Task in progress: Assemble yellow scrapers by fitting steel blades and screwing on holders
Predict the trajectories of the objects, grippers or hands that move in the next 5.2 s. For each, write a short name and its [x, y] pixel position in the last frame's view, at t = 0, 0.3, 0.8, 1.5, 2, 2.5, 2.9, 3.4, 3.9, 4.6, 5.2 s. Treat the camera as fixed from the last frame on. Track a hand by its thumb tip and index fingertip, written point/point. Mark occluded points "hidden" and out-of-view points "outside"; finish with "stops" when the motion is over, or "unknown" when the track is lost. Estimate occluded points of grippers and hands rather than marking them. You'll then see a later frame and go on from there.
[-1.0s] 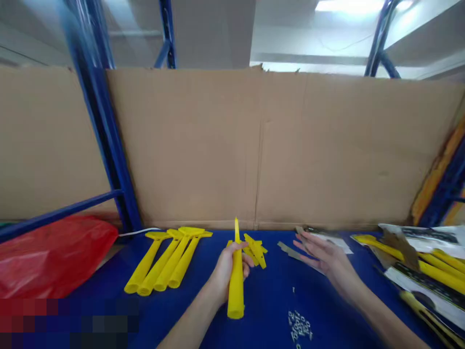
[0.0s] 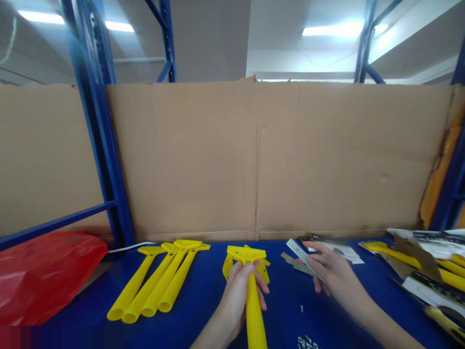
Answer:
yellow scraper handle: [252, 294] [264, 300] [271, 303] [280, 302] [273, 304] stops
steel blade: [305, 259] [299, 257] [284, 257] [276, 268] stops
left hand: [256, 263]/[257, 267] [261, 254]/[269, 272] [277, 266]/[273, 277] [274, 258]/[281, 276] [270, 259]/[272, 271] [266, 257]/[270, 267] [265, 256]/[268, 265] [265, 256]/[271, 265] [259, 252]/[272, 266] [260, 254]/[272, 266] [261, 253]/[273, 270]
right hand: [301, 255]/[299, 244] [297, 254]/[299, 256] [292, 259]/[292, 253] [281, 268]/[282, 272] [279, 271]/[280, 270] [282, 276]/[275, 276] [280, 272]/[277, 263] [281, 274]/[281, 268] [280, 269]/[282, 269] [281, 269]/[282, 269] [283, 271]/[281, 279]

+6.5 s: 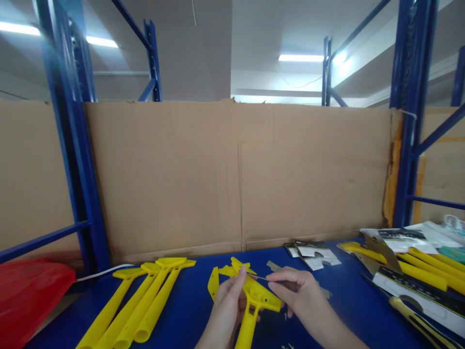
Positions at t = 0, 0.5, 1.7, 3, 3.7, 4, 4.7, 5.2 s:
yellow scraper handle: [249, 322] [250, 318] [271, 322] [275, 321] [275, 321] [274, 322] [275, 318] [277, 319]
steel blade: [259, 277] [256, 282] [268, 281] [265, 283] [263, 282] stops
left hand: [250, 266]/[253, 280] [253, 269]/[251, 278] [257, 272]/[258, 284] [252, 272]/[253, 283] [251, 271]/[252, 281] [251, 272]/[252, 281] [251, 272]/[251, 278] [254, 278]/[252, 280]
right hand: [264, 281]/[263, 278] [263, 283]/[261, 274] [269, 276]/[268, 278] [270, 276]/[273, 281] [274, 277]/[273, 286] [275, 276]/[274, 285] [277, 271]/[275, 281] [273, 276]/[272, 286]

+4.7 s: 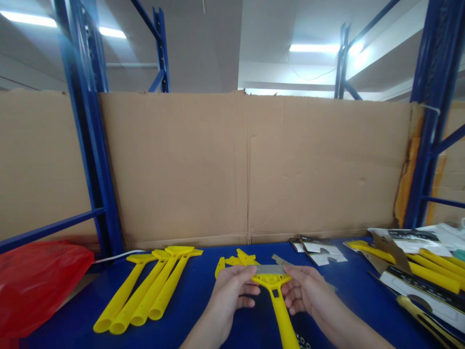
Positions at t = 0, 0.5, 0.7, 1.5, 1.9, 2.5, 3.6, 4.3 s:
right hand: [282, 263]/[280, 273] [278, 268]/[277, 277] [279, 269]/[278, 276] [277, 266]/[278, 276] [278, 269]/[278, 277] [279, 263]/[280, 272] [279, 268]/[279, 274] [272, 277]/[270, 285]

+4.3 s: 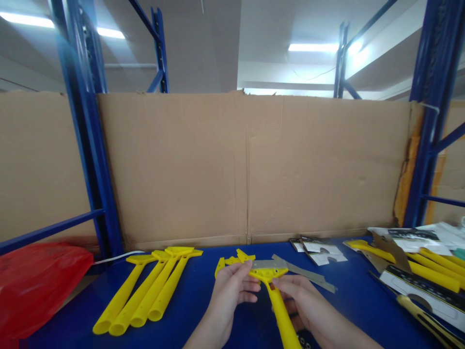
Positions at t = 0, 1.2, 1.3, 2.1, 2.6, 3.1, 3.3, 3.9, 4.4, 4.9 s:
yellow blade clamp plate: [219, 269] [222, 269] [222, 268] [224, 243] [213, 231] [253, 248] [258, 255] [267, 269] stops
left hand: [253, 257]/[256, 267] [228, 268]/[221, 265] [225, 273]/[221, 271] [228, 247]/[225, 235] [217, 231]/[217, 244] [251, 247]/[248, 243] [251, 250]/[246, 252] [260, 256]/[255, 262] [251, 264]/[248, 260] [258, 266]/[247, 258]

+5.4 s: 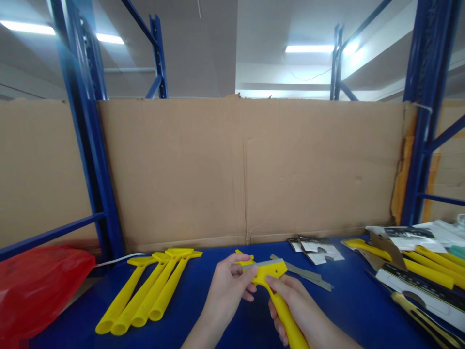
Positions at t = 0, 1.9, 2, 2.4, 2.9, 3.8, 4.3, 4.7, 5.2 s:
yellow scraper handle: [280, 306] [289, 302] [289, 302] [289, 301] [288, 301] [288, 302] [291, 302] [293, 300] [292, 257]
left hand: [262, 261]/[251, 259] outside/[290, 339] outside/[290, 343] outside/[290, 346] [261, 269]/[259, 273] [263, 270]/[256, 261] [253, 279]/[265, 268] [247, 277]/[263, 269] [256, 279]/[265, 274]
right hand: [269, 272]/[270, 286] [271, 265]/[276, 279] [272, 267]/[276, 281] [272, 267]/[278, 283] [272, 267]/[275, 279] [271, 268]/[271, 280] [274, 267]/[274, 277] [274, 267]/[274, 286] [282, 255]/[276, 276]

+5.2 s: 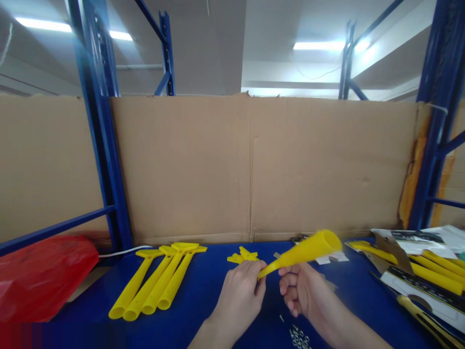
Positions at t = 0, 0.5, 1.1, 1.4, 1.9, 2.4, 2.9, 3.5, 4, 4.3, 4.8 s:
yellow scraper handle: [296, 255] [249, 237] [249, 237] [249, 237] [260, 239] [262, 239] [262, 239] [265, 239] [266, 237] stops
steel blade: [271, 262] [268, 265] [267, 265] [268, 266] [274, 279] hidden hidden hidden hidden hidden hidden
small metal screw: [281, 318] [281, 318] [278, 313] [275, 297] [271, 277] [268, 277] [269, 276] hidden hidden hidden hidden
left hand: [260, 275]/[269, 271] [266, 270]/[260, 269] [262, 272]/[261, 269] [261, 274]/[261, 269] [279, 278]/[272, 277] [282, 276]/[275, 280] [281, 277]/[273, 281] [280, 279]/[275, 281] [277, 277]/[273, 280] [271, 277]/[270, 281] [273, 276]/[271, 278]
right hand: [286, 253]/[280, 273] [274, 302]/[279, 309] [280, 310]/[280, 317] [279, 299]/[274, 296] [271, 274]/[269, 268] [266, 274]/[265, 269] [271, 273]/[264, 263] [273, 274]/[267, 259] [272, 271]/[274, 259] [270, 273]/[277, 282] [269, 268]/[282, 284]

